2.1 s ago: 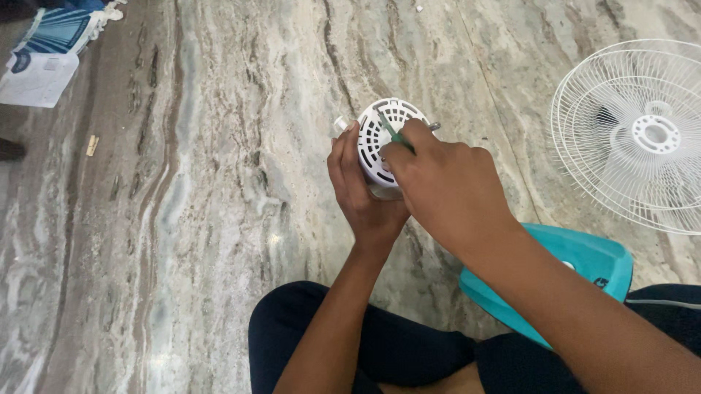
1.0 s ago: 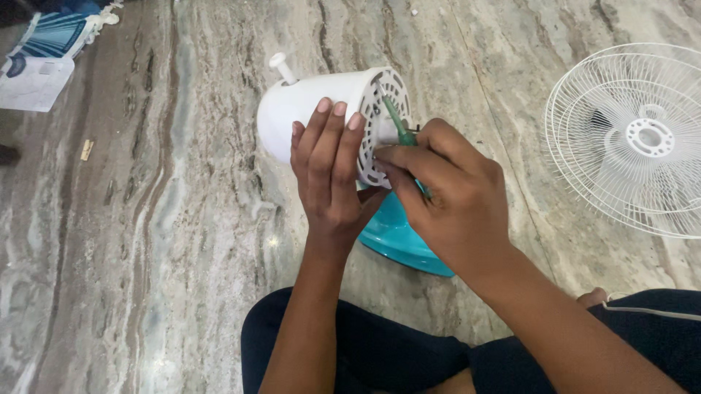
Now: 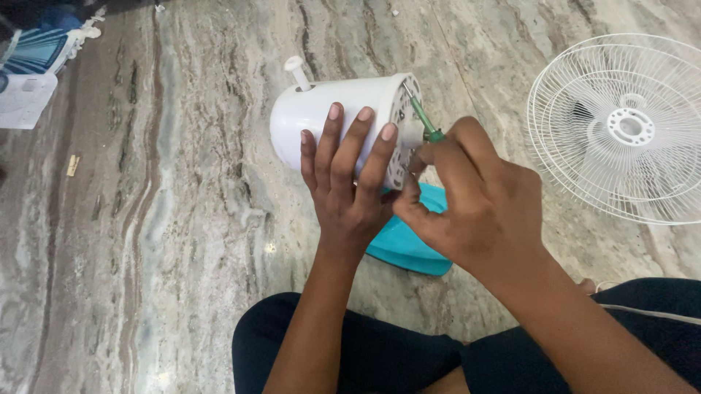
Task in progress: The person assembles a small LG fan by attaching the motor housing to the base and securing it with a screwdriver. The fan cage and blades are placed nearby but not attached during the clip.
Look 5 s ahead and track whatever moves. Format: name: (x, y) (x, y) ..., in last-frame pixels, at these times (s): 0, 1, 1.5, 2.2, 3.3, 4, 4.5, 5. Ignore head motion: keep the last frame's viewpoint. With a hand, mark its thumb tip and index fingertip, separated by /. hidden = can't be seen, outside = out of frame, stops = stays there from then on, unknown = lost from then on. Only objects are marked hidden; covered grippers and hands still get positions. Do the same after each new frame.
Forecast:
table fan body with white motor and teal base: (356, 131) (417, 141) (424, 137) (421, 104) (418, 132) (422, 142) stops
green screwdriver: (432, 130) (528, 96) (512, 116) (497, 115) (457, 130) (467, 116) stops
small metal screw: hidden (487, 123) (461, 150) (451, 153) hidden hidden hidden hidden
left hand: (419, 161)/(390, 125) (483, 129)/(486, 124) (464, 198)/(434, 98) (445, 155)/(409, 67) (443, 164)/(394, 97) (451, 166)/(405, 100) (449, 163)/(406, 101) (455, 172)/(411, 101)
right hand: (414, 178)/(424, 163) (497, 139)/(501, 129) (477, 159)/(485, 142) (463, 164)/(487, 146) (455, 165)/(453, 149) (442, 165)/(445, 153) (435, 174)/(440, 158) (439, 164)/(441, 152)

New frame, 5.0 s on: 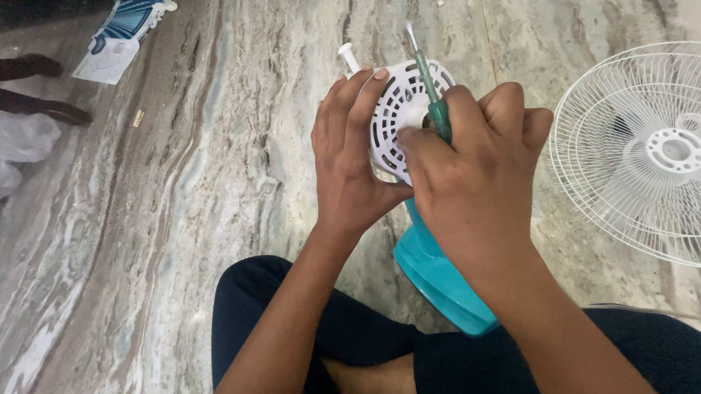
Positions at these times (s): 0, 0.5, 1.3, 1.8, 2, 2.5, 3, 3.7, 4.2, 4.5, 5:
green screwdriver: (436, 104) (439, 100) (439, 101) (470, 165) (460, 170) (451, 167) (452, 166) (445, 158) (432, 157) stops
left hand: (434, 163)/(378, 83) (434, 163)/(376, 85) (432, 164)/(381, 79) (429, 164)/(379, 73) (431, 166)/(382, 74) (437, 164)/(378, 74) (436, 167)/(379, 72) (432, 166)/(381, 74) (439, 176)/(377, 79) stops
right hand: (404, 148)/(405, 136) (400, 152)/(403, 138) (402, 152)/(399, 130) (457, 172)/(467, 148) (436, 172)/(444, 151) (430, 171)/(436, 151) (430, 172)/(436, 149) (447, 177)/(440, 147) (450, 178)/(438, 149) (449, 176)/(438, 150) (441, 180)/(436, 154)

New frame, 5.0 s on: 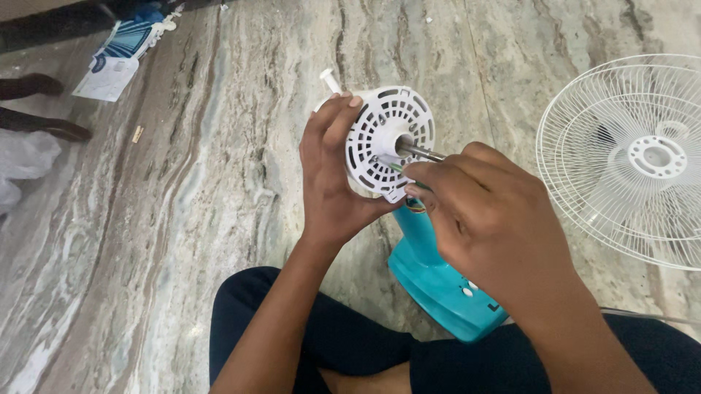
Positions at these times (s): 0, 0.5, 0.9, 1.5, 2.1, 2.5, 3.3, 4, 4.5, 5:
table fan body with white motor and teal base: (380, 144) (347, 142) (350, 141) (352, 140) (354, 139) stops
green screwdriver: (410, 174) (437, 140) (412, 146) (411, 133) (410, 135) (426, 126) (416, 194) (404, 185) (398, 188) (402, 191)
left hand: (420, 189)/(355, 103) (396, 182)/(359, 122) (398, 171)/(364, 125) (390, 169)/(363, 123) (389, 172)/(358, 127) (392, 176)/(351, 126) (397, 178)/(349, 122) (400, 176)/(359, 116) stops
right hand: (418, 197)/(412, 172) (419, 174)/(402, 153) (382, 182)/(386, 162) (380, 177)/(387, 166) (381, 176)/(384, 169) (405, 162)/(394, 142) (404, 196)/(409, 185) (395, 192)/(408, 184) (395, 196)/(404, 189) (393, 195)/(404, 182)

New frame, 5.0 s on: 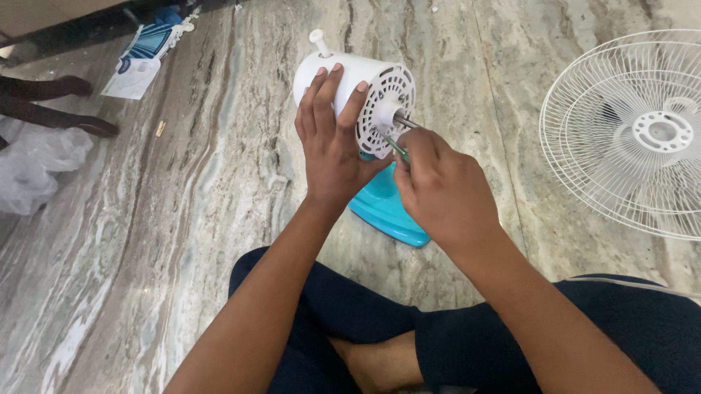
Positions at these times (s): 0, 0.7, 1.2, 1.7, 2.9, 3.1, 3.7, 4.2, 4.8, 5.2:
green screwdriver: (404, 154) (399, 146) (401, 145) (397, 145) (409, 144) (403, 136) (400, 137) (405, 143) (405, 155) (402, 148)
left hand: (400, 144)/(362, 84) (404, 144)/(363, 86) (406, 142)/(361, 86) (399, 145)/(359, 82) (426, 50)/(377, 78) (427, 49)/(383, 76) (424, 55)/(398, 73) (394, 127)/(399, 22) (389, 148)/(366, 78) (395, 149)/(365, 78)
right hand: (395, 158)/(406, 145) (394, 153)/(408, 157) (395, 152)/(411, 155) (398, 155)/(401, 139) (399, 149)/(410, 135) (401, 144)/(410, 136) (397, 149)/(403, 140) (403, 149)/(403, 149) (392, 153)/(398, 137) (397, 151)/(397, 131)

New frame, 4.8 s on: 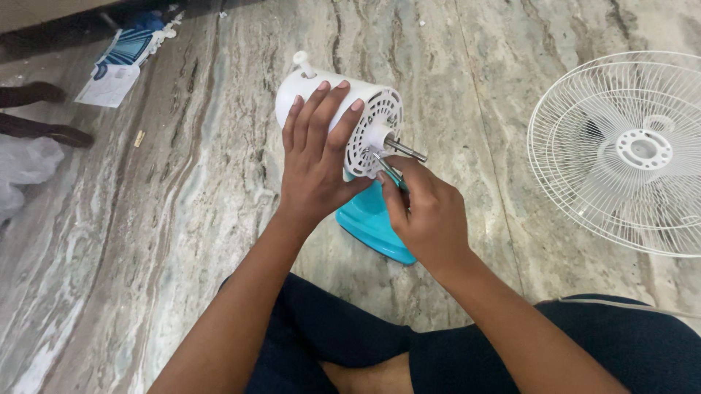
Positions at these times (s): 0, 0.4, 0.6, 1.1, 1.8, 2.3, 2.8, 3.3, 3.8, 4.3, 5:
green screwdriver: (395, 178) (392, 172) (388, 170) (396, 178) (416, 192) (446, 152) (441, 154) (429, 147) (427, 150) (426, 137) (435, 149)
left hand: (379, 169)/(356, 104) (385, 172)/(355, 104) (386, 172)/(355, 104) (380, 170)/(369, 159) (376, 171)/(364, 158) (380, 172)/(363, 160) (381, 172)/(362, 161) (380, 171)/(363, 161) (383, 176)/(364, 160) (383, 174)/(364, 159) (378, 179)/(360, 156)
right hand: (382, 177)/(388, 161) (388, 176)/(388, 155) (387, 177)/(387, 158) (387, 178)/(394, 165) (407, 183)/(411, 173) (438, 155)/(438, 146) (431, 152)/(431, 144) (425, 148)/(426, 141) (431, 145)/(423, 143) (428, 152)/(424, 136) (444, 135)/(427, 157)

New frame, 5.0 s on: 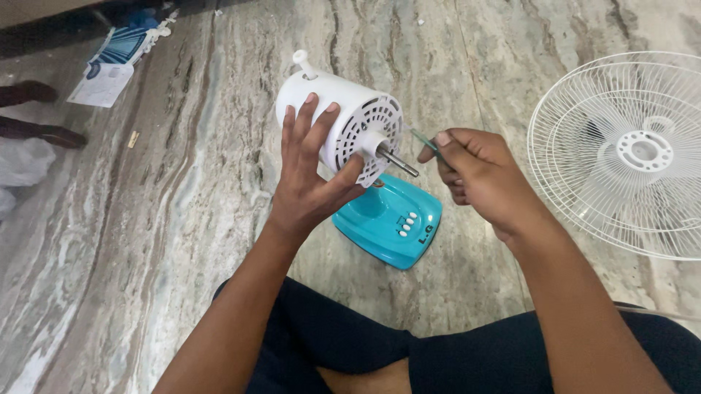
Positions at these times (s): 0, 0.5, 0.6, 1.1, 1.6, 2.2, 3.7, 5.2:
green screwdriver: (435, 150) (407, 198) (389, 203) (371, 188) (366, 187) (371, 185) (376, 187) (535, 136)
left hand: (376, 180)/(358, 158) (381, 173)/(325, 109) (384, 165)/(329, 108) (378, 151)/(332, 113) (378, 151)/(334, 108) (382, 150)/(336, 109) (375, 153)/(334, 112) (401, 191)/(313, 140)
right hand: (444, 135)/(427, 158) (384, 183)/(394, 167) (371, 186)/(378, 167) (370, 174)/(374, 165) (349, 180)/(377, 161) (350, 185)/(377, 159) (362, 188)/(379, 159) (503, 130)/(495, 133)

